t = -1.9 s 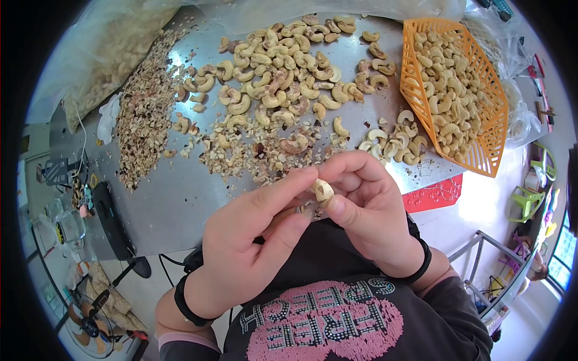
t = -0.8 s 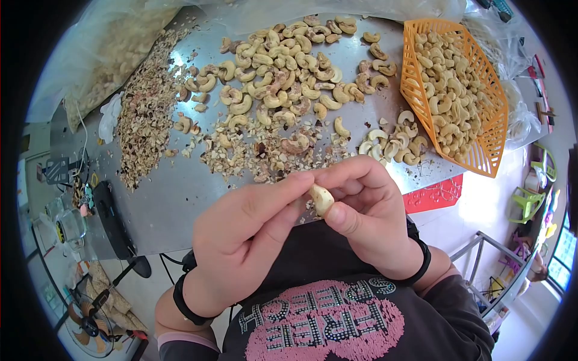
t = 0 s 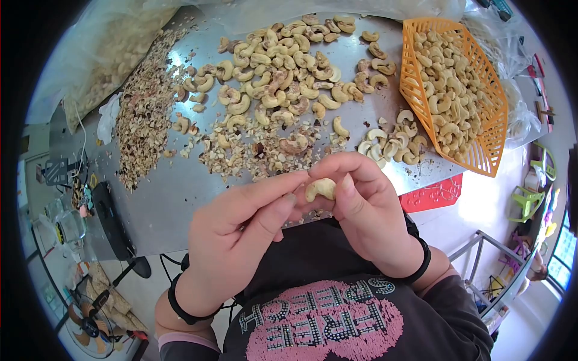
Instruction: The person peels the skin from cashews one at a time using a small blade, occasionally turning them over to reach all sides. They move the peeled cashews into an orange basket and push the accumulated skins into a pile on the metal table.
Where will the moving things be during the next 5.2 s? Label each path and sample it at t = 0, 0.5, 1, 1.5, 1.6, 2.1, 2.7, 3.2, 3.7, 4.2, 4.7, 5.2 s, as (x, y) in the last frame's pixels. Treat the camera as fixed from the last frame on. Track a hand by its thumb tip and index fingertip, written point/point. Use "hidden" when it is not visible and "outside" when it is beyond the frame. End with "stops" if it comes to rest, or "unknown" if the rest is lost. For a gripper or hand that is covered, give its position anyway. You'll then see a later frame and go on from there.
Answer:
small wooden-handled peeling knife: hidden (305, 213) (299, 210) (296, 213) (297, 217) (296, 226) (298, 223) (300, 221) (295, 214) (292, 219) (294, 219) (296, 214)
pale cashew with a brown tip: (321, 189) (328, 210) (319, 207) (318, 210) (317, 213) (317, 223) (314, 225) (314, 219) (312, 214) (314, 210) (315, 212) (320, 211)
left hand: (282, 206)/(296, 178) (303, 224)/(316, 184) (297, 224)/(309, 188) (295, 225)/(308, 183) (295, 228)/(309, 188) (294, 240)/(310, 197) (292, 234)/(311, 203) (291, 231)/(312, 194) (291, 223)/(307, 192) (290, 228)/(307, 191) (283, 229)/(299, 198) (285, 229)/(300, 195)
right hand: (344, 185)/(320, 170) (343, 186)/(324, 200) (330, 209)/(318, 199) (318, 232)/(316, 198) (316, 237)/(314, 204) (315, 254)/(313, 219) (311, 256)/(311, 222) (305, 244)/(313, 211) (302, 241)/(315, 210) (307, 233)/(313, 202) (310, 235)/(311, 202) (322, 226)/(311, 195)

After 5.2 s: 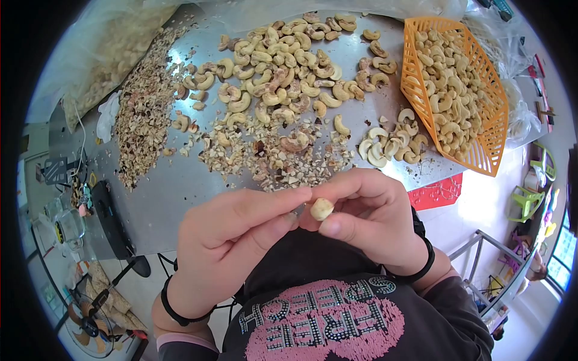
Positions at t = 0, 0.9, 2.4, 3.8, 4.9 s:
small wooden-handled peeling knife: (297, 212) (301, 204) (239, 215) (186, 252) (183, 255)
pale cashew with a brown tip: (322, 209) (320, 196) hidden hidden hidden
left hand: (286, 227)/(302, 193) (295, 211)/(310, 180) (239, 179)/(257, 164) (169, 227)/(183, 215) (169, 231)/(181, 220)
right hand: (324, 225)/(313, 193) (334, 187)/(312, 206) (519, 146)/(522, 128) (341, 221)/(340, 209) (292, 214)/(295, 203)

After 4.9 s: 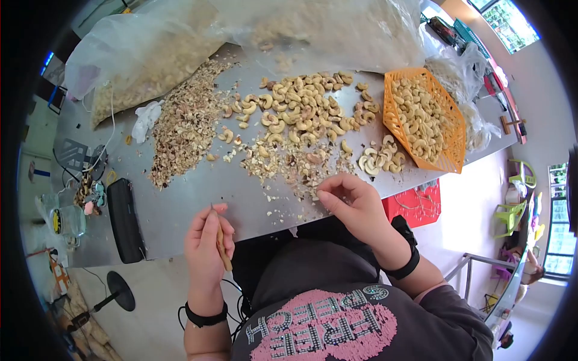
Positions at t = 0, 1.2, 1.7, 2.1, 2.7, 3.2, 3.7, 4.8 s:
small wooden-handled peeling knife: (220, 240) (268, 134) (274, 146) (303, 162) (308, 156) (311, 171) (325, 162) (327, 155)
cream-colored cashew: (275, 138) (276, 138) (286, 150) (321, 169) (331, 162) (332, 159) (334, 165) (332, 167)
left hand: (212, 216)/(224, 208) (278, 140)/(273, 129) (284, 151)/(279, 140) (317, 169)/(316, 154) (315, 141)/(321, 144) (313, 141)/(324, 145) (326, 168)/(327, 139) (320, 166)/(329, 134)
right hand: (322, 197)/(322, 191) (334, 176)/(330, 168) (327, 169)/(324, 163) (329, 164)/(323, 167) (345, 155)/(333, 157) (347, 156)/(334, 149) (342, 163)/(334, 155) (343, 163)/(330, 156)

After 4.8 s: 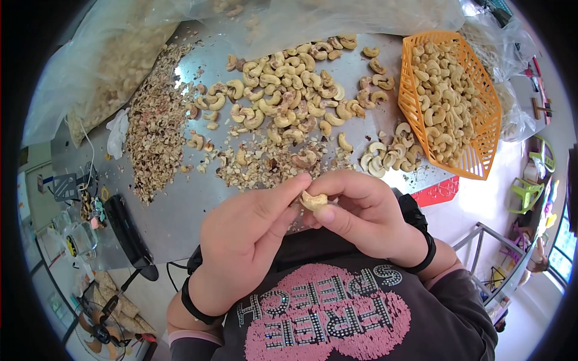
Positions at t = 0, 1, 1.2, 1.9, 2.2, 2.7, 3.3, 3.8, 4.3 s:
small wooden-handled peeling knife: (297, 204) (295, 204) (291, 202) (282, 199) (272, 204) (272, 198) (294, 200) (299, 213) (303, 220)
cream-colored cashew: (313, 200) (313, 200) (313, 200) (306, 197) (305, 198) (312, 197) (317, 188) (325, 196) (320, 217)
left hand: (290, 214)/(301, 173) (287, 216)/(302, 179) (285, 215)/(300, 182) (279, 206)/(296, 178) (288, 208)/(289, 189) (289, 202)/(293, 195) (296, 203)/(298, 167) (298, 220)/(293, 164) (298, 227)/(320, 190)
right hand: (321, 212)/(306, 197) (319, 211)/(304, 192) (319, 214)/(305, 195) (310, 214)/(305, 193) (308, 213)/(303, 192) (316, 208)/(311, 190) (323, 200)/(316, 176) (330, 202)/(315, 191) (327, 219)/(311, 209)

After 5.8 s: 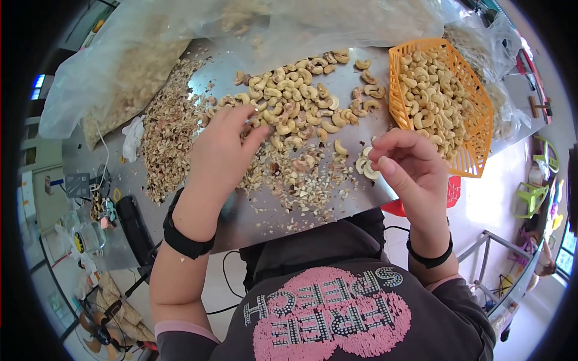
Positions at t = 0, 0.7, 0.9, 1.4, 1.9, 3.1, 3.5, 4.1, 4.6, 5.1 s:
small wooden-handled peeling knife: (247, 127) (247, 144) (247, 150) (247, 166) (274, 189) (307, 191) (310, 194) (307, 188) stops
large curved cashew: (259, 126) (259, 126) (241, 114) (280, 166) (307, 201) (323, 179) (324, 184) (318, 184) (316, 188) (314, 183)
left hand: (258, 128)/(250, 111) (243, 128)/(235, 111) (240, 124)/(233, 112) (263, 163)/(270, 165) (289, 187)/(297, 200) (306, 199)/(308, 160) (310, 206)/(315, 169) (301, 197)/(309, 166) (298, 201)/(311, 168) (295, 194)/(309, 165)

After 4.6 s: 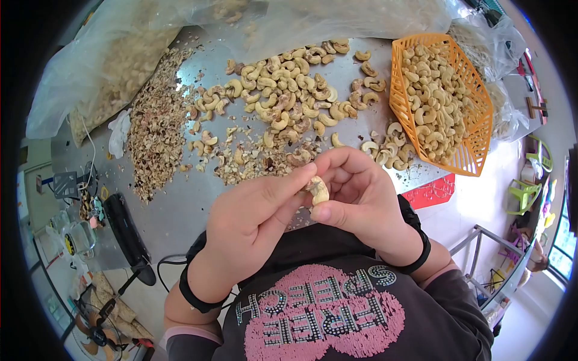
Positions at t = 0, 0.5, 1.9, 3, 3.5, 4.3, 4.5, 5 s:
small wooden-handled peeling knife: (304, 190) (304, 186) (296, 190) (298, 192) (283, 181) (290, 190) (299, 195) (304, 193)
large curved cashew: (319, 190) (316, 185) (313, 192) (316, 188) (312, 178) (317, 181) (317, 177) (316, 175)
left hand: (297, 202)/(312, 167) (293, 194)/(309, 163) (292, 207)/(306, 169) (290, 201)/(304, 167) (277, 194)/(288, 158) (289, 202)/(297, 162) (295, 208)/(301, 163) (300, 205)/(299, 156)
right hand: (312, 209)/(315, 171) (309, 207)/(314, 171) (304, 216)/(313, 177) (319, 211)/(313, 177) (341, 175)/(299, 168) (333, 174)/(323, 171) (331, 175)/(327, 165) (325, 191)/(329, 172)

